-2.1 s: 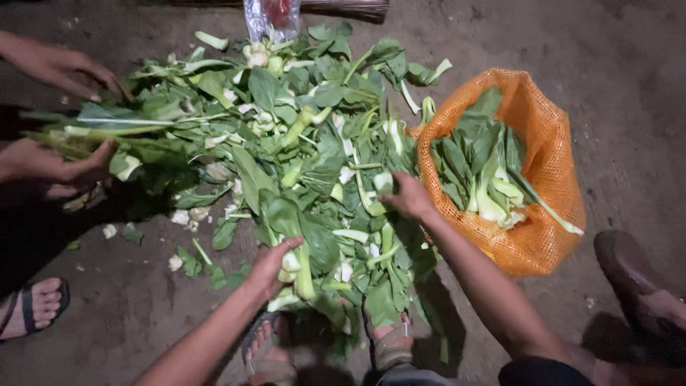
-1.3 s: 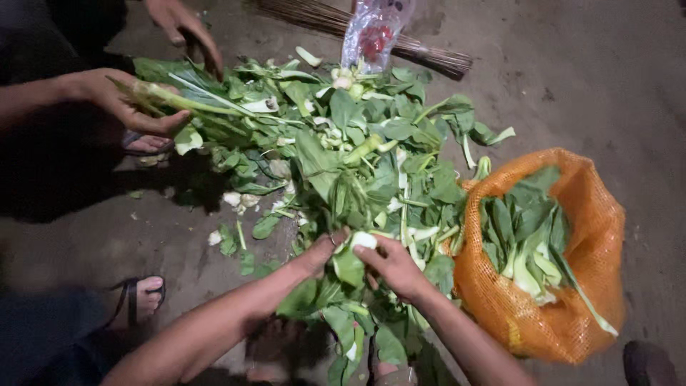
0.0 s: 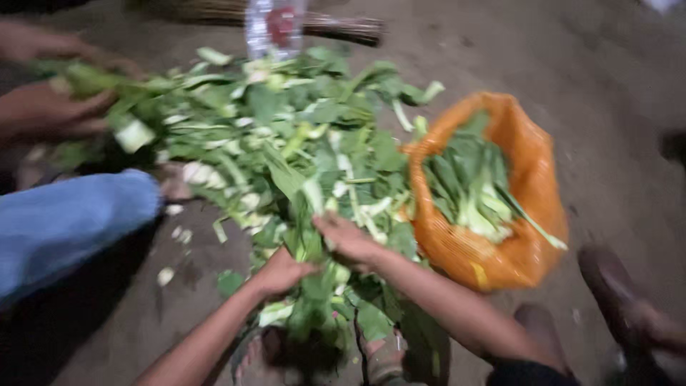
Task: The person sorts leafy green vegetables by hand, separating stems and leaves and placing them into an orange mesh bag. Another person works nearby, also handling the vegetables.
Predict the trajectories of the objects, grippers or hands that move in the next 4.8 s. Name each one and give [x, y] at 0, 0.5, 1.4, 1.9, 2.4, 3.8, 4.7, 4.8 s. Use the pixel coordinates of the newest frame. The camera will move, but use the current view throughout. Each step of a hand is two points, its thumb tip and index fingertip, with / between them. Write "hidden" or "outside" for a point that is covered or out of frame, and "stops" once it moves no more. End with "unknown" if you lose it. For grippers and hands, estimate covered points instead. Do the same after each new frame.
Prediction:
bunch of bok choy with thick stems: [305, 220] [403, 202] [469, 191] stops
bunch of bok choy leaves: hidden hidden hidden hidden [312, 216] [266, 199] [281, 226] [261, 208]
left hand: [317, 265]/[317, 246] [325, 251]/[338, 242] [325, 246]/[343, 227] [345, 222]/[340, 207] [306, 222]/[315, 228] [277, 226]/[290, 221] [298, 221]/[306, 224] [278, 205]/[281, 217]
right hand: [317, 218]/[317, 211] [422, 183]/[424, 167] [377, 259]/[385, 230] [413, 171]/[422, 162] [364, 194]/[360, 196] [370, 196]/[377, 187] [321, 273]/[322, 258] [336, 285]/[330, 274]

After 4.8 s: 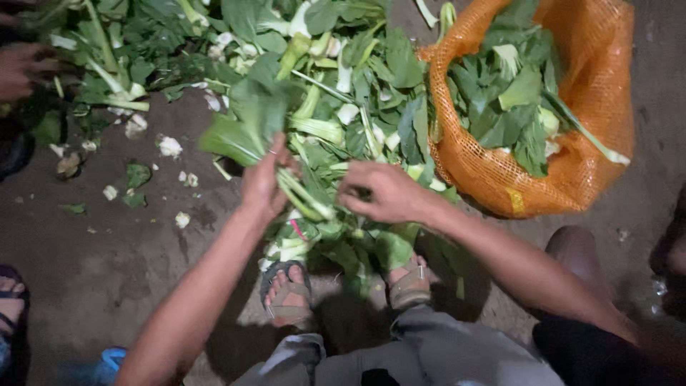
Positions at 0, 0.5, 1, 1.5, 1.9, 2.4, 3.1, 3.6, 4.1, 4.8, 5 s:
bunch of bok choy leaves: [260, 139] [246, 145] [261, 164] [274, 145] [278, 155] [290, 164] [230, 163] [235, 155] [249, 153] [271, 171] [255, 154]
left hand: [279, 135]/[285, 148] [268, 149]/[280, 149] [275, 164]/[301, 168] [291, 165]/[311, 150] [299, 179]/[314, 183] [303, 200]/[311, 197] [239, 145]/[263, 147] [262, 144]/[259, 145] [259, 141]/[281, 142] [288, 159]/[294, 173] [275, 154]/[284, 162]
right hand: [352, 216]/[345, 206] [359, 160]/[355, 149] [323, 134]/[314, 118] [322, 248]/[327, 242] [307, 142]/[309, 102] [304, 42]/outside [416, 142]/[387, 126] [343, 130]/[354, 96] [430, 102]/[434, 96] [328, 193]/[319, 185] [340, 123]/[357, 100]

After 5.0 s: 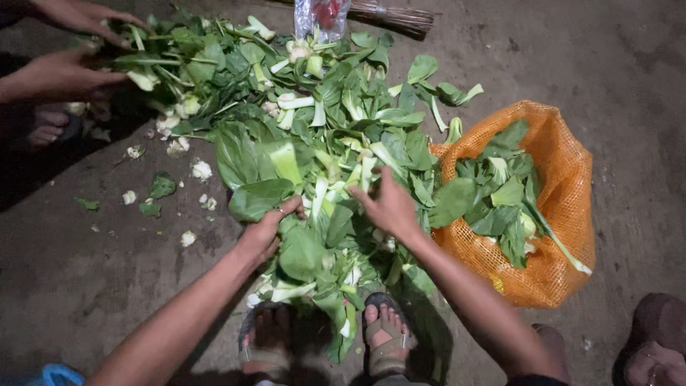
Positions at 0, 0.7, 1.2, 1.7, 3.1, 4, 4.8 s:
bunch of bok choy leaves: [277, 198] [294, 215] [268, 188] [307, 187] [512, 173] [504, 177] [504, 177]
small bunch of bok choy stalks: hidden hidden hidden hidden hidden [409, 204] [371, 267]
pale green bok choy stem: hidden hidden hidden hidden [346, 174] [346, 174] [335, 164]
left hand: [295, 203]/[299, 211] [301, 212]/[313, 213] [293, 188]/[294, 184] [319, 198]/[316, 190] [331, 231]/[338, 225] [303, 209]/[321, 189] [340, 176]/[324, 146]
right hand: [357, 190]/[374, 175] [305, 255]/[301, 229] [400, 175]/[409, 166] [362, 180]/[364, 174] [497, 197]/[511, 199] [406, 207]/[402, 196] [376, 237]/[371, 231]

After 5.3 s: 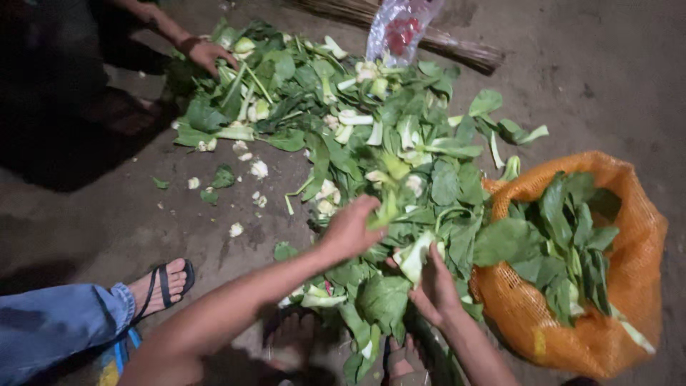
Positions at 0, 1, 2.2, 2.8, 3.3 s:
small bunch of bok choy stalks: [399, 281] outside [588, 262] stops
broad bok choy leaf with white stem: hidden [379, 250] [386, 230] [375, 240] [402, 252]
left hand: [380, 233]/[377, 213] [347, 282]/[355, 256] [381, 251]/[374, 240] [378, 280]/[380, 266] [386, 281]/[394, 267]
right hand: [430, 249]/[407, 247] [631, 252]/[674, 236] [400, 264]/[393, 259] [386, 284]/[384, 276] [403, 275]/[386, 269]

